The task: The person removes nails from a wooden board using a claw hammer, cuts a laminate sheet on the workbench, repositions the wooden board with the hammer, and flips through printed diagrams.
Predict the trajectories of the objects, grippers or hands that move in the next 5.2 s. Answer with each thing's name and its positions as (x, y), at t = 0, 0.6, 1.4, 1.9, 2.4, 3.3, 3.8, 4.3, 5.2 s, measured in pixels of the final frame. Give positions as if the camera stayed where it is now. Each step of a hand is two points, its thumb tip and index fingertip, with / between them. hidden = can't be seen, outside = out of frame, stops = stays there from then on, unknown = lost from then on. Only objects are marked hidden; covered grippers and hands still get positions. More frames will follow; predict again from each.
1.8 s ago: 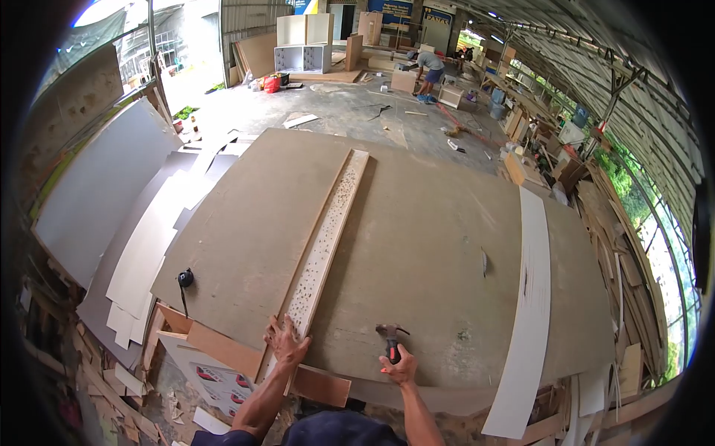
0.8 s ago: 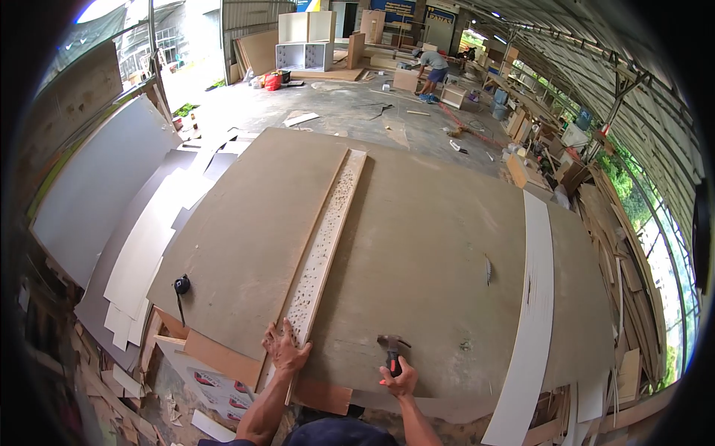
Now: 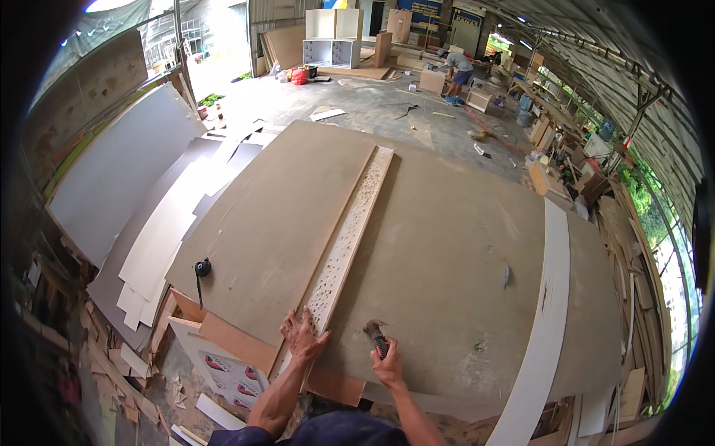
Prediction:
claw hammer with red and black handle: (379, 339) (410, 353) (425, 361) (433, 368) stops
black tape measure: (202, 269) (202, 269) (211, 277) (233, 314) outside outside outside outside outside
left hand: (328, 335)/(304, 309) (327, 338)/(305, 313) (221, 282)/(208, 273) (255, 316)/(243, 310) (325, 438)/(308, 425) outside outside outside outside
right hand: (373, 352)/(386, 340) (407, 362)/(418, 355) (414, 368)/(428, 362) (354, 360)/(375, 344) (314, 445)/(305, 428) outside outside outside outside

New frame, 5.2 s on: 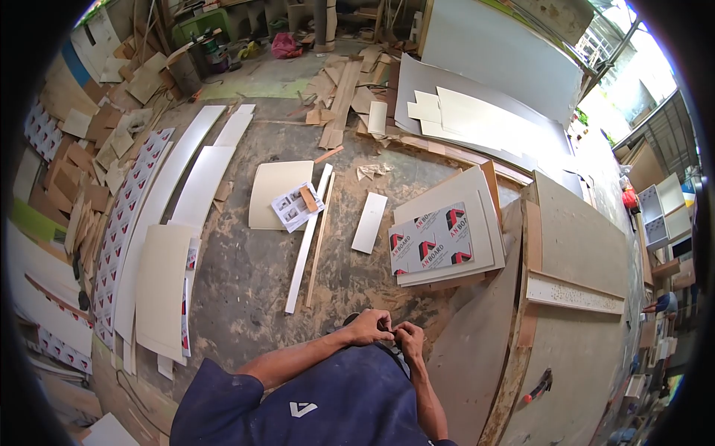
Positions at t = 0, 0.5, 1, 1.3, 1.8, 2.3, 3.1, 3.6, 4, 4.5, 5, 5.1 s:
black tape measure: (393, 333) (394, 332) (395, 333) (396, 334) (395, 335) (394, 333) (372, 319) (373, 319) (366, 316) (361, 314) (357, 286) (360, 275)
left hand: (392, 337)/(387, 330) (392, 335)/(384, 329) (396, 332)/(388, 328) (397, 332)/(390, 328) (396, 328)/(391, 325) (396, 326)/(391, 323) (371, 307)/(369, 307) (371, 306)/(370, 306) (362, 307)/(365, 305) (356, 304)/(358, 302) (356, 275)/(356, 275) (357, 265)/(357, 266)
right hand: (399, 332)/(395, 331) (397, 331)/(393, 331) (398, 332)/(393, 332) (399, 334)/(394, 334) (397, 331)/(392, 330) (396, 330)/(392, 328) (375, 313)/(372, 312) (375, 312)/(373, 312) (368, 311)/(367, 311) (363, 305)/(361, 309) (360, 278)/(362, 279) (360, 270)/(364, 270)

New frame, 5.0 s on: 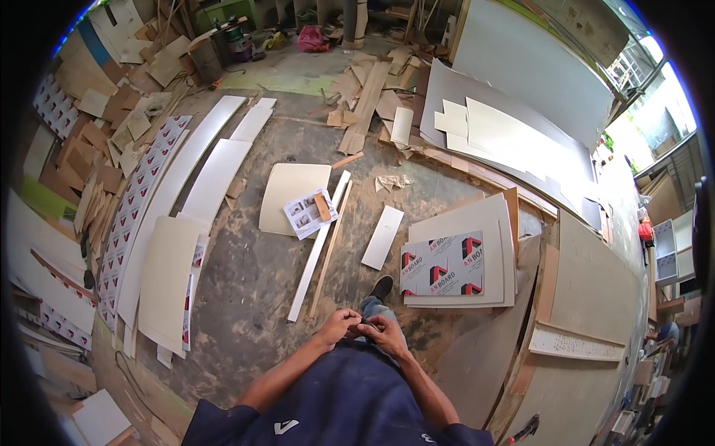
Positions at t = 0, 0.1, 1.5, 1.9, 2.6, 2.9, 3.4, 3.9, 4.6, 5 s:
black tape measure: (360, 330) (364, 319) (330, 216) (328, 214) (362, 213) hidden hidden hidden (550, 359) (552, 362)
printed sheets with four-photo cover page: (309, 213) (309, 213) (308, 202) (307, 207) (383, 154) (474, 200) (550, 308) (567, 368) (567, 382) (564, 383)
stack of printed diagram sheets: hidden hidden (310, 202) (309, 206) (384, 156) (474, 201) (549, 309) (566, 368) (568, 385) (562, 390)
small wooden block: (323, 207) (323, 207) (318, 191) (318, 196) (396, 144) (507, 182) (582, 325) (582, 388) (593, 398) (589, 407)
left hand: (359, 318)/(360, 317) (362, 309)/(362, 309) (334, 212)/(333, 217) (332, 214)/(329, 213) (364, 204)/(367, 209) (427, 186)/(436, 197) (525, 267)/(521, 273) (564, 330)/(555, 335) (559, 359)/(555, 356) (558, 361)/(554, 360)
right hand: (363, 324)/(366, 322) (364, 316)/(369, 313) (322, 203)/(332, 196) (318, 202)/(324, 199) (396, 161)/(401, 161) (497, 203)/(504, 203) (558, 333)/(568, 343) (567, 391)/(565, 408) (568, 397)/(572, 415) (559, 401)/(566, 411)

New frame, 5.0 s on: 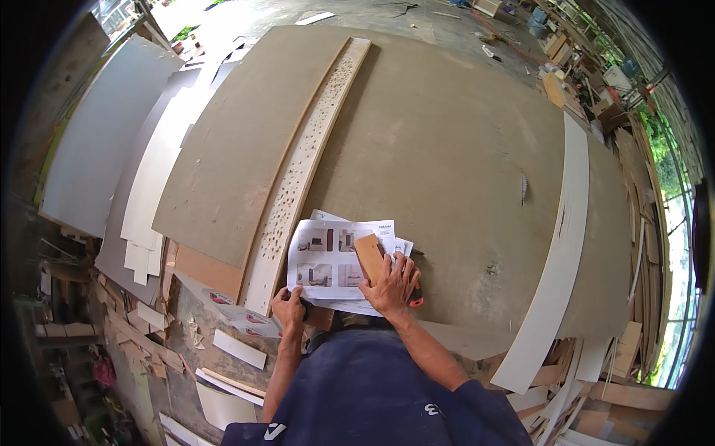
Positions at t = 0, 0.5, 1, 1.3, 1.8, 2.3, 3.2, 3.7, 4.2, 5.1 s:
black tape measure: (294, 306) (297, 305) (299, 303) (302, 308) (305, 306) (305, 299) (314, 293) stops
printed sheets with four-photo cover page: (341, 260) (356, 271) (356, 269) (359, 265) (409, 218) (421, 211) (455, 201) (421, 218) (413, 209) (408, 229)
stack of printed diagram sheets: (350, 266) (357, 266) (357, 264) (360, 267) (350, 265) (357, 264) (365, 257) stops
small wooden block: (372, 262) (444, 263) (459, 272) stops
left hand: (298, 286)/(297, 289) (307, 296)/(306, 296) (309, 292)/(307, 299) (309, 292)/(308, 301) (307, 292)/(306, 296) (313, 291)/(310, 295) (325, 287)/(322, 290) (326, 286)/(322, 283) stops
right hand: (364, 281)/(391, 256) (419, 269)/(442, 255) (403, 256)/(416, 232) (407, 249)/(408, 239) (453, 231)/(459, 234) (457, 233)/(460, 230) (476, 222)/(472, 231) (446, 242)/(455, 239) (438, 238)/(461, 229) (436, 260)/(446, 261)

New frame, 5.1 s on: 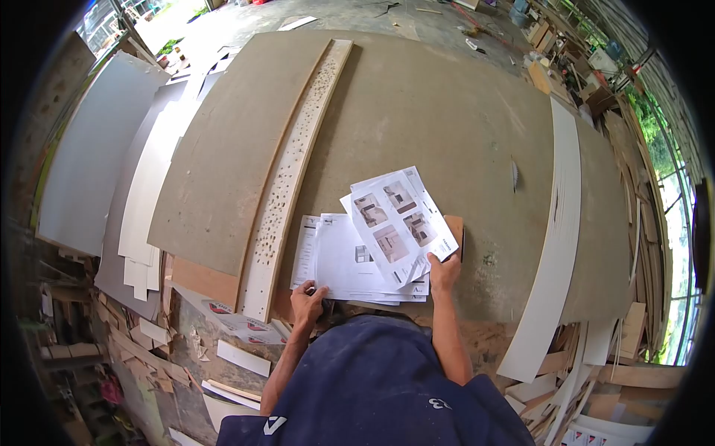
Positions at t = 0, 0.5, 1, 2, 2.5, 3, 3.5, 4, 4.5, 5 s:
black tape measure: (315, 297) (314, 301) (323, 305) (338, 303) (313, 308) (320, 347) (292, 435) outside outside outside
printed sheets with four-photo cover page: (401, 225) (463, 208) (443, 210) (427, 231) (387, 243) (409, 231) (284, 370) outside (195, 445) (143, 429)
stack of printed diagram sheets: (362, 256) (358, 263) (359, 261) (355, 257) (348, 263) (358, 276) stops
left hand: (324, 288)/(321, 284) (318, 290)/(315, 283) (321, 288)/(321, 282) (337, 283)/(341, 274) (306, 291)/(302, 284) (304, 330)/(300, 324) (289, 415)/(297, 407) outside outside outside/(144, 444)
right hand: (432, 254)/(442, 254) (469, 246)/(476, 243) (457, 252)/(461, 247) (458, 263)/(465, 258) (435, 263)/(439, 259) (467, 243)/(462, 240) (316, 356)/(314, 350) outside (177, 442)/(174, 437) (117, 415)/(117, 415)

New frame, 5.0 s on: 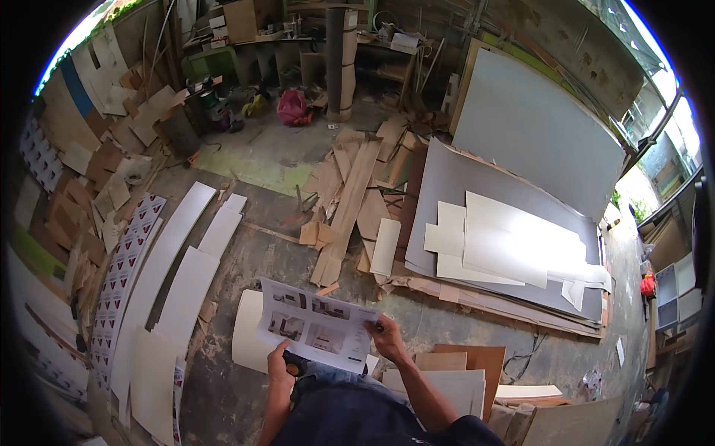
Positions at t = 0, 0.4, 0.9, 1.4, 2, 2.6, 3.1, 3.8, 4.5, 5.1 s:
black tape measure: (293, 365) (290, 224) (316, 119) (332, 69) (349, 52) (361, 47) (373, 49) (380, 61) (375, 98) (398, 171)
printed sheets with four-photo cover page: (316, 324) (316, 207) (344, 126) (349, 81) (394, 56) (411, 42) (415, 42) (415, 42) hidden hidden
left hand: (285, 340)/(291, 338) (289, 204)/(293, 207) (320, 109)/(322, 112) (334, 64)/(336, 67) (352, 49)/(353, 52) (363, 45)/(365, 47) (377, 48)/(378, 50) (387, 62)/(386, 64) (376, 102)/(375, 102) (400, 181)/(397, 181)
right hand: (365, 325)/(363, 319) (349, 195)/(348, 194) (366, 113)/(366, 114) (369, 69)/(369, 71) (397, 47)/(398, 48) (414, 37)/(414, 39) (410, 50)/(412, 53) (348, 102)/(346, 106) (332, 132)/(331, 134) (308, 194)/(307, 194)

